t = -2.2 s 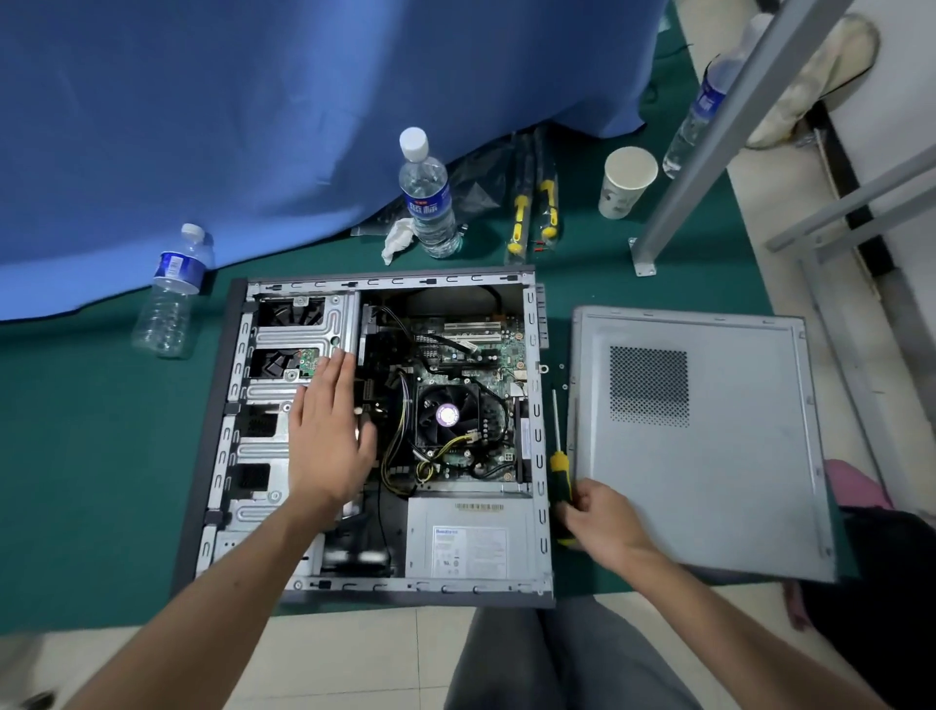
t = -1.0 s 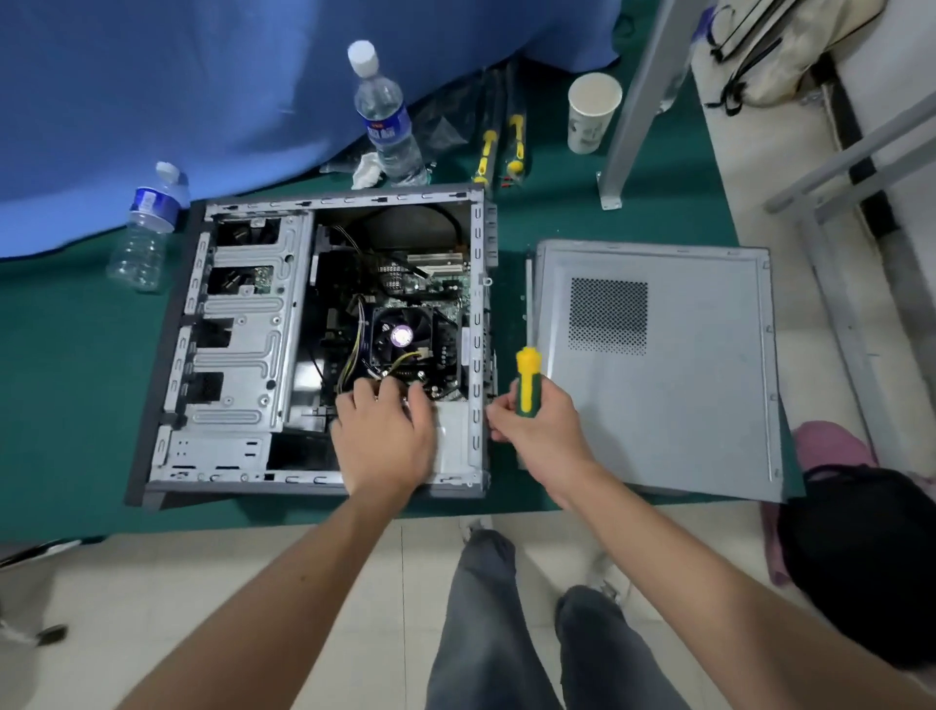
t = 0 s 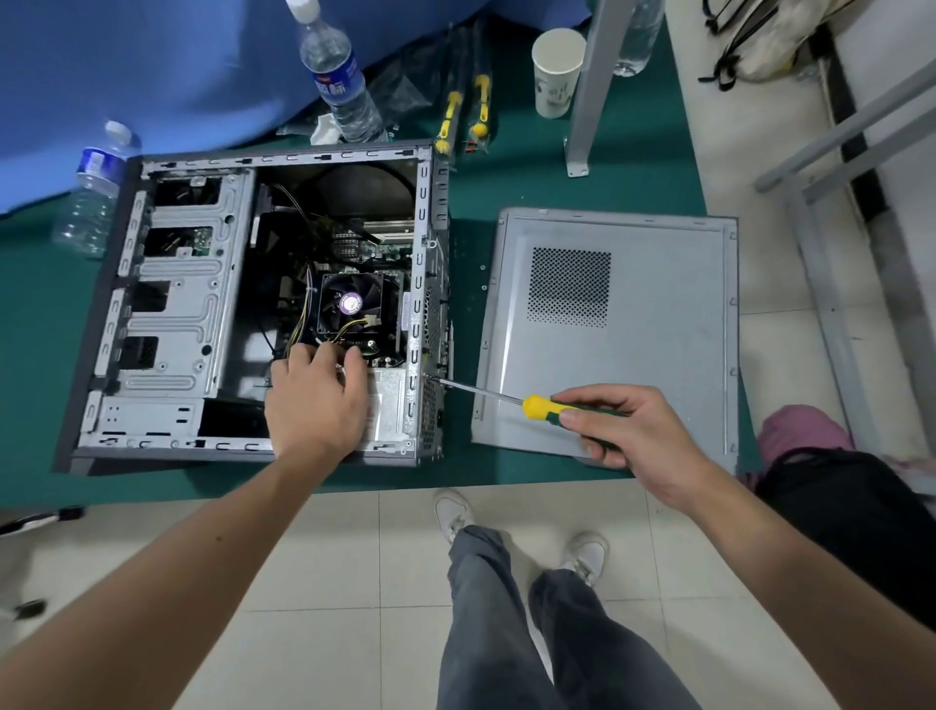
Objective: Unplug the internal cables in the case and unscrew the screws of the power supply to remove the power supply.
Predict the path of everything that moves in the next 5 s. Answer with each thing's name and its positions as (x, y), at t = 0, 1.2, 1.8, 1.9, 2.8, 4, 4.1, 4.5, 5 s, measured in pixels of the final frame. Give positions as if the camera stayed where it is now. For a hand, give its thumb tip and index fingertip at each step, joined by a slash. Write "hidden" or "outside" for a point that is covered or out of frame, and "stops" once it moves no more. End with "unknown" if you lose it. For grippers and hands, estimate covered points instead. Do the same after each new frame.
yellow and green screwdriver: (535, 407) (534, 385) (533, 383) (534, 381) (536, 373) (536, 379) stops
left hand: (350, 347)/(338, 368) (350, 348)/(339, 373) (349, 348)/(337, 373) (348, 349)/(338, 373) (349, 350)/(341, 373) (345, 356)/(349, 372) (345, 355)/(349, 372) (348, 359)/(356, 373) (392, 373)/(383, 351)
right hand: (560, 418)/(552, 400) (570, 364)/(572, 376) (579, 351)/(580, 387) (582, 370)/(589, 380) (581, 377)/(584, 347) (580, 368)/(583, 361) (587, 356)/(584, 386) (587, 357)/(583, 385) (587, 362)/(580, 378)

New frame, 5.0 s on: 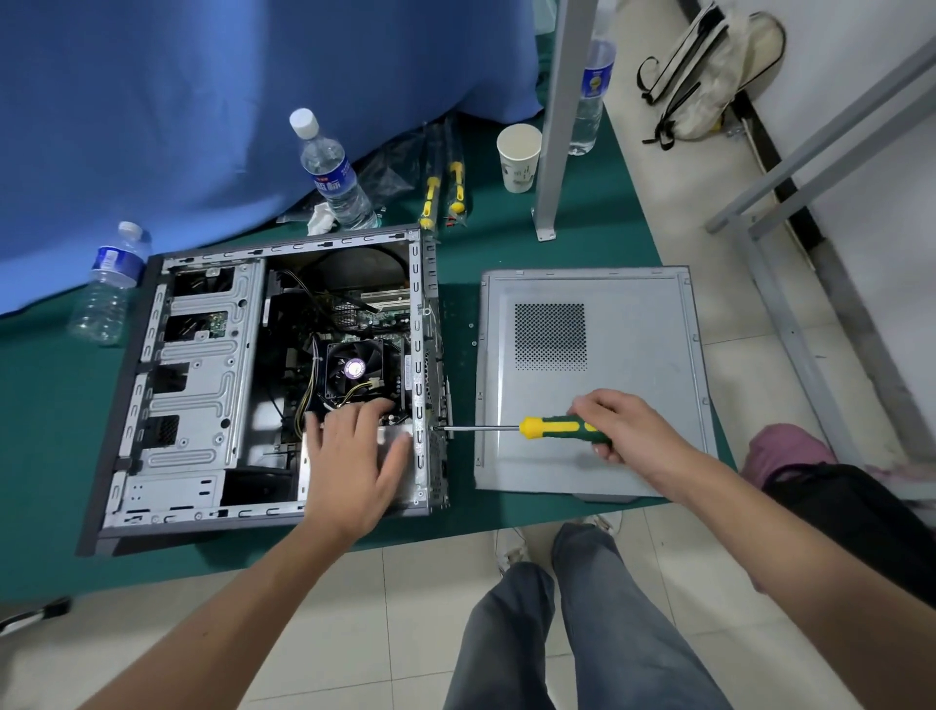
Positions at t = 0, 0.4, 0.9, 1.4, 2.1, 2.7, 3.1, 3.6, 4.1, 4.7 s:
yellow and green screwdriver: (531, 427) (531, 426) (540, 419) (548, 408) (517, 359) (469, 329) (491, 351) (548, 483) (533, 504) (531, 505)
small silver screw: (437, 427) (439, 428) hidden hidden (481, 386) (476, 359) (474, 344) stops
left hand: (402, 430)/(391, 410) (439, 429)/(438, 408) (441, 426)/(441, 422) (466, 422)/(461, 420) (459, 367)/(451, 409) (411, 377)/(392, 423) (414, 377)/(393, 426) (427, 413)/(404, 446) (423, 427)/(400, 457) (423, 429)/(398, 455)
right hand: (574, 404)/(569, 419) (572, 402)/(567, 411) (588, 426)/(587, 392) (524, 466)/(525, 447) (490, 386)/(489, 393) (465, 353)/(469, 359) (483, 383)/(476, 377) (570, 499)/(561, 485) (553, 503)/(547, 498) (551, 502)/(544, 498)

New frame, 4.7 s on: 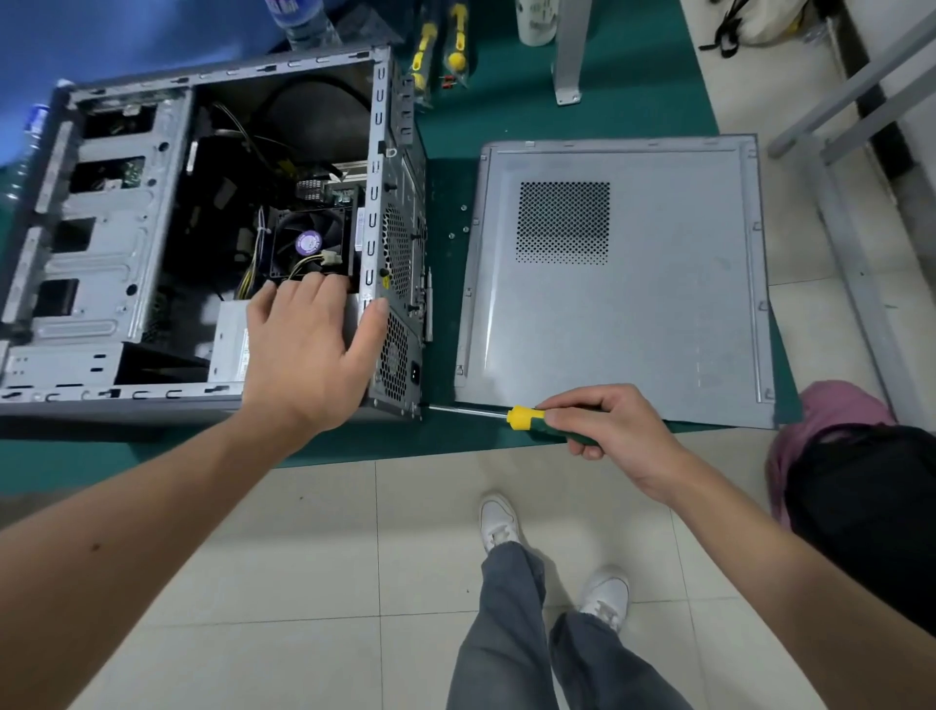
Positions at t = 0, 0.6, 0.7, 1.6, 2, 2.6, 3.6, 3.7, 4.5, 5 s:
yellow and green screwdriver: (519, 419) (519, 417) (520, 410) (518, 411) (517, 406) (517, 402) (517, 407) (515, 417) (517, 400) (510, 378)
right hand: (546, 417)/(537, 411) (545, 417)/(537, 411) (546, 416)/(536, 401) (534, 396)/(538, 412) (531, 410)/(534, 391) (538, 413)/(526, 394) (528, 423)/(534, 410) (521, 421)/(539, 435) (558, 380)/(565, 381) (558, 374)/(557, 351)

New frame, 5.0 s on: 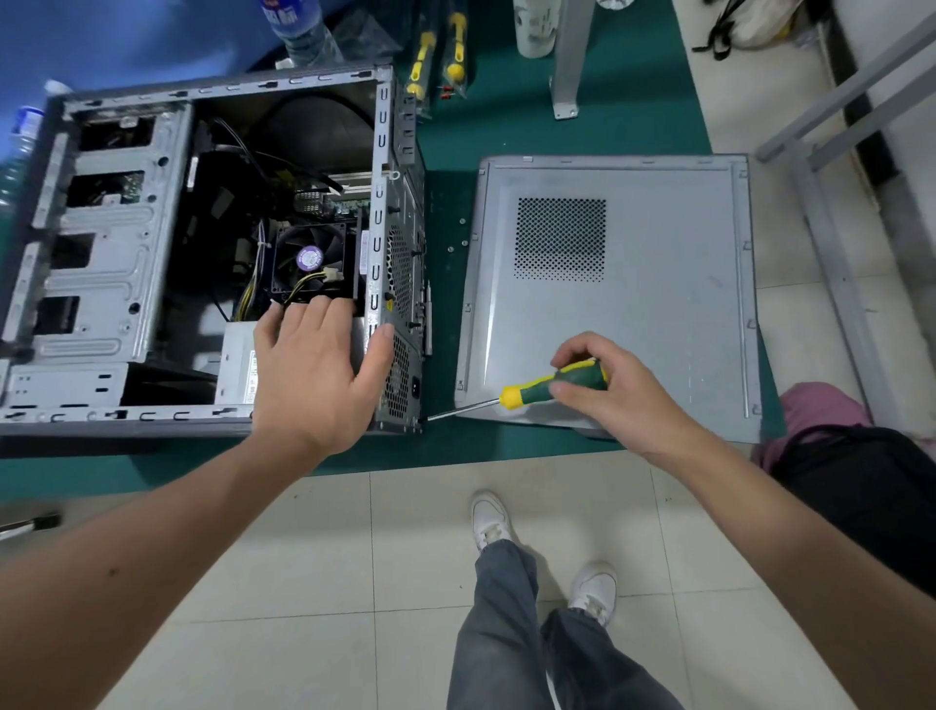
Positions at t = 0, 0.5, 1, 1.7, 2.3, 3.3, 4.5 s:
yellow and green screwdriver: (510, 397) (514, 408) (515, 411) (516, 409) (519, 417) (519, 414) (518, 253)
small silver screw: (423, 420) (425, 421) (426, 422) (426, 422) (426, 421) hidden (476, 305)
left hand: (377, 322)/(348, 355) (377, 322)/(350, 354) (377, 322)/(351, 351) (378, 324)/(354, 349) (381, 324)/(371, 274) (420, 420)/(419, 413) (477, 303)/(471, 314)
right hand: (556, 393)/(555, 371) (550, 397)/(558, 376) (552, 388)/(562, 403) (555, 410)/(560, 373) (560, 386)/(560, 397) (561, 406)/(567, 387) (485, 310)/(486, 303)

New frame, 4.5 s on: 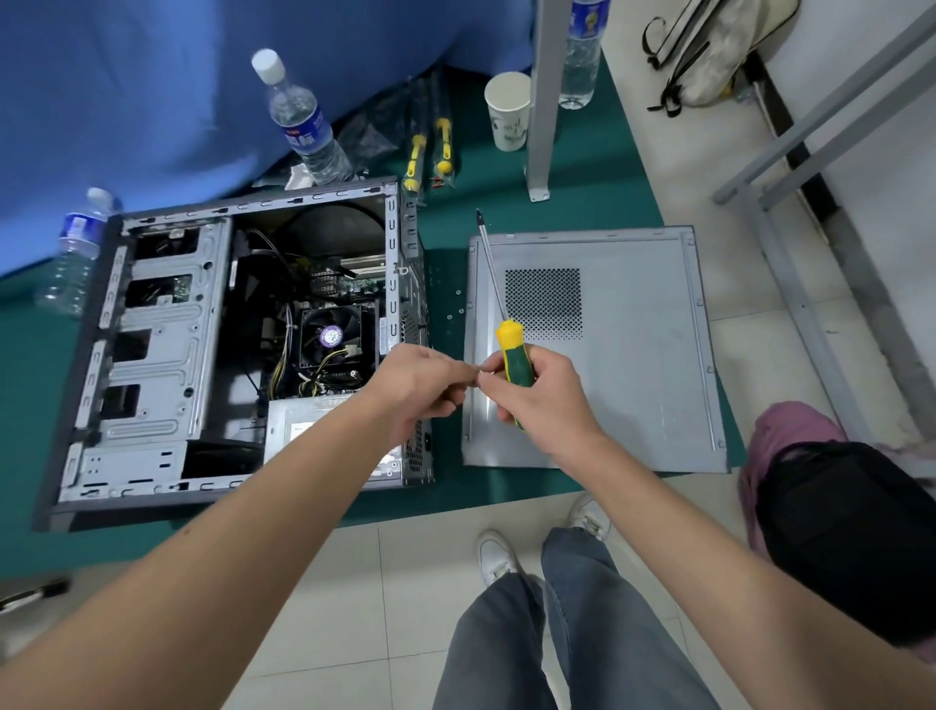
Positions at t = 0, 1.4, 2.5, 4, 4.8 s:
yellow and green screwdriver: (509, 335) (503, 346) (510, 430) (511, 399) (509, 405)
small silver screw: (477, 372) (451, 323) stops
left hand: (478, 375)/(474, 386) (395, 333)/(373, 369) (395, 349)/(380, 401) stops
right hand: (486, 381)/(486, 377) (491, 383)/(495, 374) (535, 430)/(523, 427) (543, 400)/(544, 378) (545, 392)/(541, 384)

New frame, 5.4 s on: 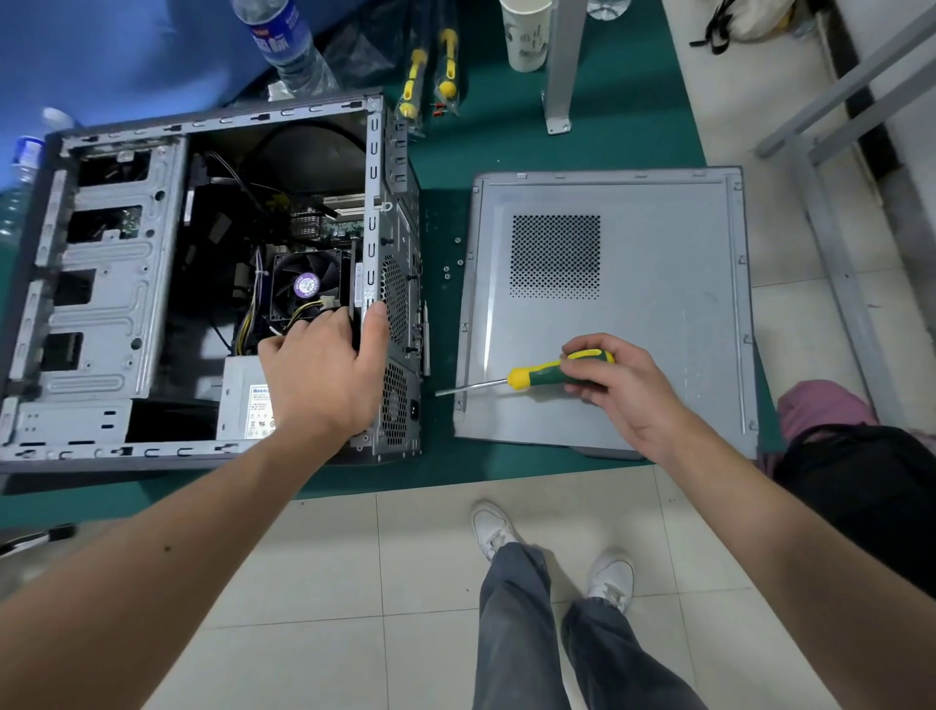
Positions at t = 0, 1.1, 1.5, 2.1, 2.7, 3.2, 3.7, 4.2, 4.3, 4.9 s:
yellow and green screwdriver: (519, 378) (432, 343) (431, 344) (424, 340) (432, 341) (430, 331) (431, 333) (429, 333) (429, 335) (523, 370)
right hand: (562, 368)/(565, 352) (408, 370)/(414, 383) (407, 371)/(413, 381) (409, 378)/(416, 379) (407, 372)/(411, 376) (402, 375)/(412, 373) (402, 378)/(411, 372) (403, 377)/(412, 370) (411, 378)/(414, 370) (537, 391)/(538, 373)

